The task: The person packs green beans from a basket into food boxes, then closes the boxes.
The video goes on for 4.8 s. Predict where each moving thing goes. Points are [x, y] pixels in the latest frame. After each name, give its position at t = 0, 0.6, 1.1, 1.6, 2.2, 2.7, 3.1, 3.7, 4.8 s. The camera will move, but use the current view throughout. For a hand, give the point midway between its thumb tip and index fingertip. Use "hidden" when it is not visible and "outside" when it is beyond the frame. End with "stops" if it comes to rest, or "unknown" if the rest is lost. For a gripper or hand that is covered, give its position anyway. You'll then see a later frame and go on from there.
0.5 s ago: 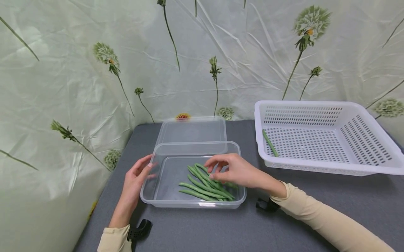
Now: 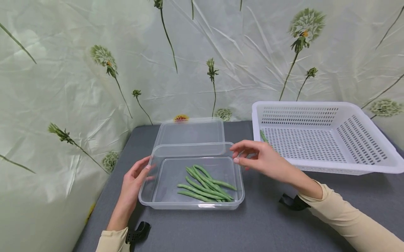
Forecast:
green bean: [265, 140] [265, 140] [265, 140] [265, 140] [266, 144] [276, 141] [283, 131] [284, 128] [240, 141]
right hand: [231, 158] [266, 139] [268, 133] [267, 138] [264, 143] [270, 135] [276, 125] [278, 120] [234, 133]

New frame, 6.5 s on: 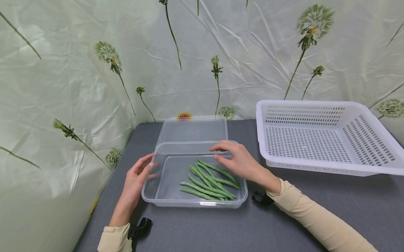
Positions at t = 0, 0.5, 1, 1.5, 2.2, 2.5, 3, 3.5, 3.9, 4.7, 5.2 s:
translucent plastic lid: [193, 134] [193, 134] [193, 134] [193, 134] [196, 128] [196, 122] [194, 116] [190, 111] [187, 113] [188, 132] [189, 143]
left hand: [150, 159] [146, 156] [147, 147] [152, 141] [157, 136] [157, 133] [154, 129] [146, 124] [142, 124] [144, 134] [141, 135]
right hand: [210, 155] [225, 134] [233, 128] [230, 131] [231, 128] [233, 124] [234, 126] [236, 122] [240, 119] [242, 128] [240, 133]

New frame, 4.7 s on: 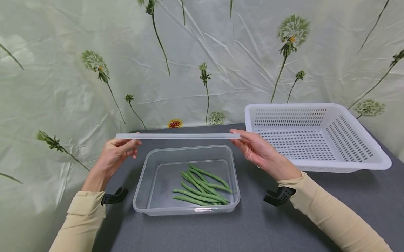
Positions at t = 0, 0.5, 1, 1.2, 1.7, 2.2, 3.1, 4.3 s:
translucent plastic lid: [179, 136] [180, 147] [183, 162] [184, 167] [186, 176] stops
left hand: [134, 141] [131, 141] [137, 155] [138, 159] [140, 166] [141, 168] [172, 158] [179, 180]
right hand: [232, 131] [230, 136] [228, 145] [227, 150] [229, 162] [229, 163] [198, 157] [192, 182]

